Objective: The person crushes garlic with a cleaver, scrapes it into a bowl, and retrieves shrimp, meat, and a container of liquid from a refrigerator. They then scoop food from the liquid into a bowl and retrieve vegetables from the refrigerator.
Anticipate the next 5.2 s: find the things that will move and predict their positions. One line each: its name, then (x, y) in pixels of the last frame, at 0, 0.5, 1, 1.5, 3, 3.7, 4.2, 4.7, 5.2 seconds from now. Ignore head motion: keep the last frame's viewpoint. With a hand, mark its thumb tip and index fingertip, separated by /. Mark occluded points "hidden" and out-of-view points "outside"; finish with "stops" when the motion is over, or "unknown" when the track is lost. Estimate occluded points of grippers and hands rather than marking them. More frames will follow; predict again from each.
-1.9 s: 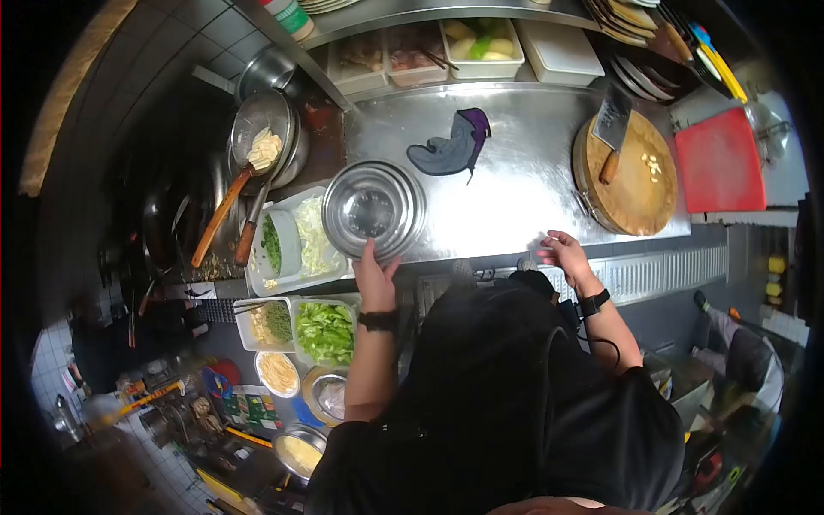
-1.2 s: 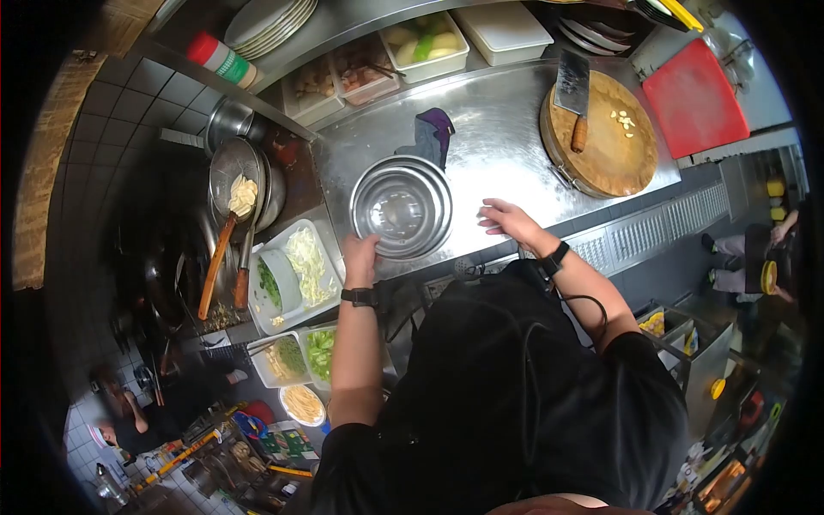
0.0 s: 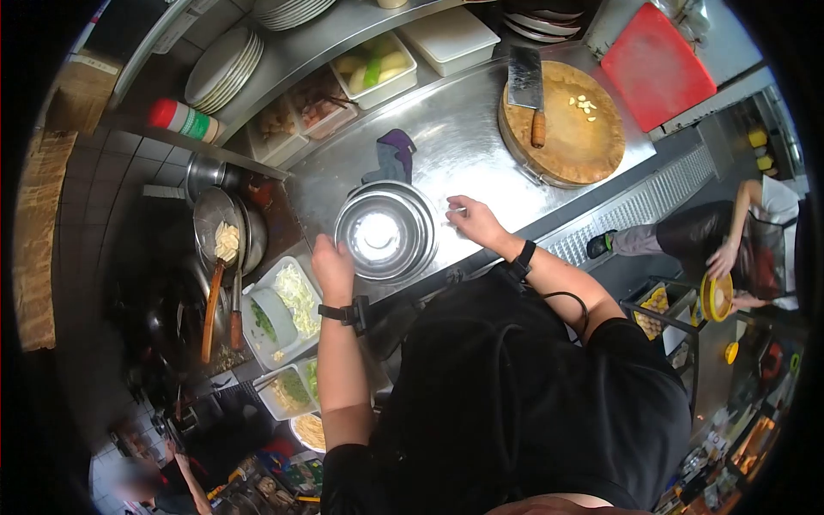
stack of steel bowls: (385, 233) (388, 241) (388, 241) (385, 232) (311, 187) stops
small steel bowl: hidden (356, 216) (431, 198) (485, 196) (446, 134) stops
small steel bowl: hidden (360, 221) (433, 209) (484, 201) (436, 204) stops
cleaver with wooden handle: (527, 81) (527, 81) (527, 81) (527, 81) (527, 81) (524, 81) (522, 154) (546, 157) (536, 191)
left hand: (341, 244)/(333, 243) (354, 249)/(349, 249) (394, 234)/(384, 241) (386, 272)/(393, 270) (408, 250)/(400, 247) (557, 137)/(549, 116) (557, 213)/(550, 175) (569, 220)/(567, 186) (553, 250)/(552, 218)
right hand: (448, 216)/(450, 202) (453, 209)/(453, 195) (454, 192)/(454, 167) (510, 211)/(511, 209) (489, 214)/(498, 192) (596, 118)/(589, 109) (587, 129)/(582, 123) (604, 120)/(599, 107) (601, 107)/(595, 100)

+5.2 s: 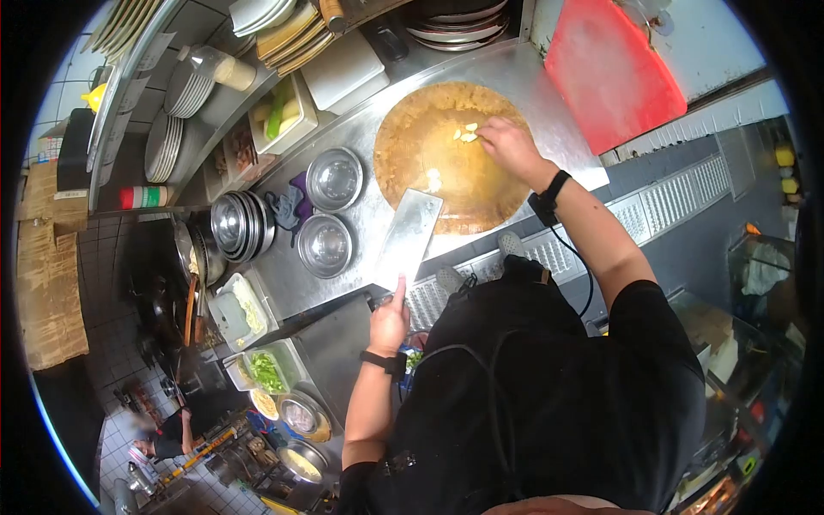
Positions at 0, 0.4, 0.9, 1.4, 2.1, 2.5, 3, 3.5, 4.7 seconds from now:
cleaver with wooden handle: (408, 239) (396, 219) (404, 229) (450, 157) (420, 203) (401, 222) (377, 211) (417, 215) (403, 210)
garlic cloves: (467, 134) (464, 134) (469, 150) (472, 143) (476, 131) (461, 149) (456, 157) (473, 164) (464, 173)
left hand: (403, 307)/(403, 276) (408, 286)/(396, 254) (415, 300)/(404, 269) (452, 255)/(447, 217) (419, 274)/(421, 243) (414, 288)/(404, 256) (382, 289)/(383, 252) (429, 290)/(422, 257) (414, 282)/(402, 247)
right hand: (486, 142)/(479, 134) (474, 155)/(471, 152) (476, 180)/(466, 171) (551, 159)/(546, 140) (497, 142)/(487, 129) (481, 163)/(475, 158) (472, 146)/(462, 141) (469, 147)/(458, 143) (516, 137)/(504, 125)

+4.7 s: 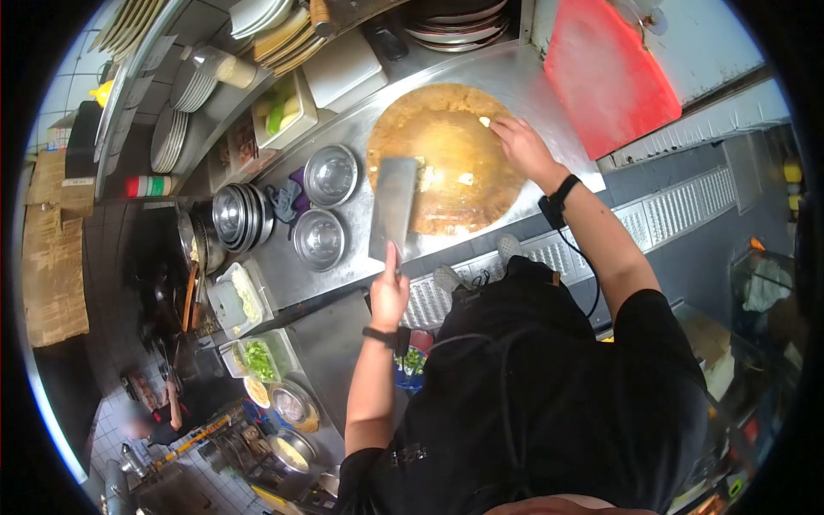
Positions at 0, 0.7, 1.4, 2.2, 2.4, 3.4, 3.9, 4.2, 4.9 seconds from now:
cleaver with wooden handle: (394, 209) (390, 193) (470, 187) (387, 196) (427, 197) (439, 193) (441, 210) (451, 210) (385, 235)
garlic cloves: (451, 174) (450, 175) (433, 173) (449, 175) (464, 171) stops
left hand: (400, 280)/(389, 244) (413, 270)/(393, 234) (444, 266)/(451, 231) (409, 260)/(389, 226) (436, 272)/(422, 235) (415, 251)/(410, 253) (394, 235)/(389, 229) (401, 228)/(398, 220) (403, 237)/(405, 234)
right hand: (506, 139)/(494, 127) (477, 166)/(470, 161) (550, 153)/(542, 140) (477, 181)/(471, 170) (493, 173)/(489, 164) (579, 243)/(580, 233) (506, 365)/(512, 363) (494, 374)/(491, 369) (547, 321)/(547, 319)

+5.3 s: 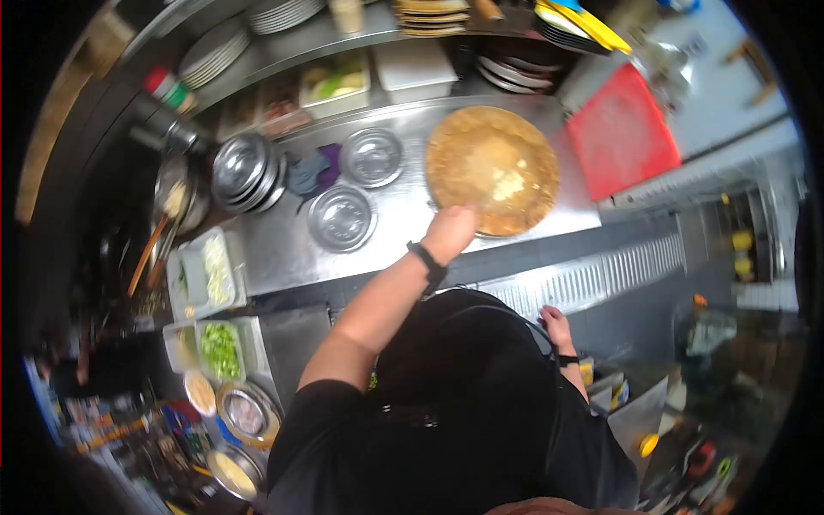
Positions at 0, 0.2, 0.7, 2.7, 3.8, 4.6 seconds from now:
cleaver with wooden handle: (484, 196) (494, 194) (498, 197) (490, 179) (490, 179) (515, 185)
large steel mixing bowl with sauce residue: hidden hidden hidden outside (580, 279) (590, 273)
left hand: (470, 219)/(467, 221) (471, 219)/(465, 220) (479, 222)/(475, 222) outside (527, 292)/(525, 280) (508, 225)/(500, 220)
right hand: (541, 311)/(542, 309) (532, 318)/(534, 317) (535, 332)/(534, 332) (416, 350)/(419, 343) (609, 321)/(604, 314) (607, 314)/(603, 309)

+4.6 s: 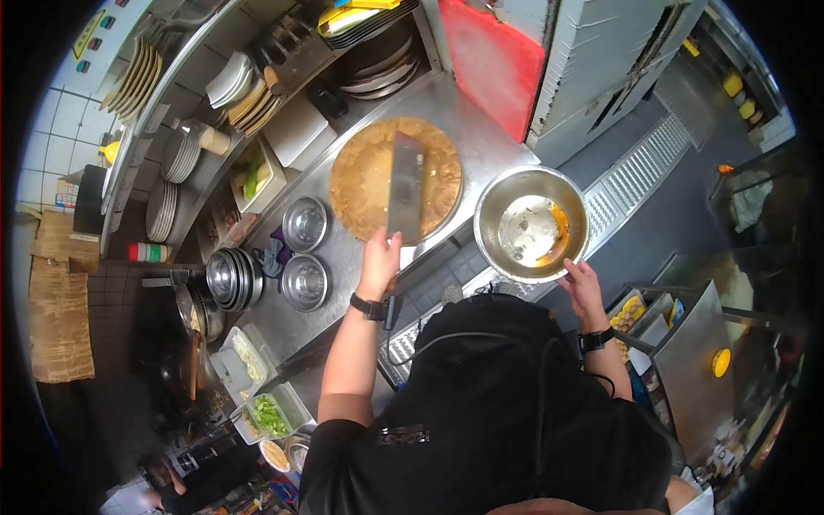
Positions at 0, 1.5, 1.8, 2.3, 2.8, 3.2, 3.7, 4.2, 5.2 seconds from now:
cleaver with wooden handle: (406, 187) (358, 200) (388, 199) (399, 199) (392, 198) (387, 204) (409, 202) (400, 200) (382, 211)
large steel mixing bowl with sauce residue: (532, 224) (509, 228) (506, 220) (509, 214) stops
left hand: (396, 233)/(391, 231) (336, 248)/(334, 241) (382, 251)/(378, 247) (393, 248)/(389, 251) (392, 250)/(388, 253) (386, 254)/(381, 256) (399, 249)/(396, 253) (393, 253)/(390, 255) (378, 255)/(375, 260)
right hand: (567, 261)/(562, 256) (538, 268)/(533, 264) (538, 254)/(534, 258) (542, 244)/(541, 254) stops

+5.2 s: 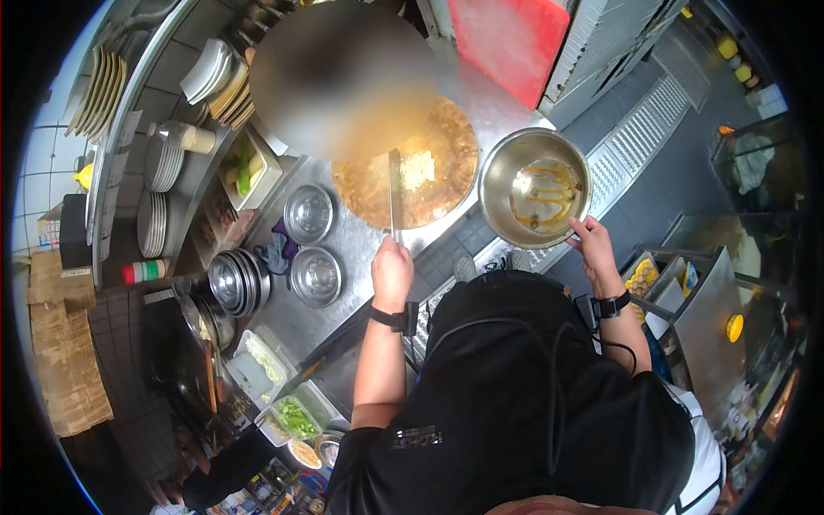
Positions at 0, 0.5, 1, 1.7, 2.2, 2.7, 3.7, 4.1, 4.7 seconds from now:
cleaver with wooden handle: (395, 193) (402, 190) (412, 184) (415, 182) (407, 183) (416, 184) (412, 184) (404, 185) (397, 187)

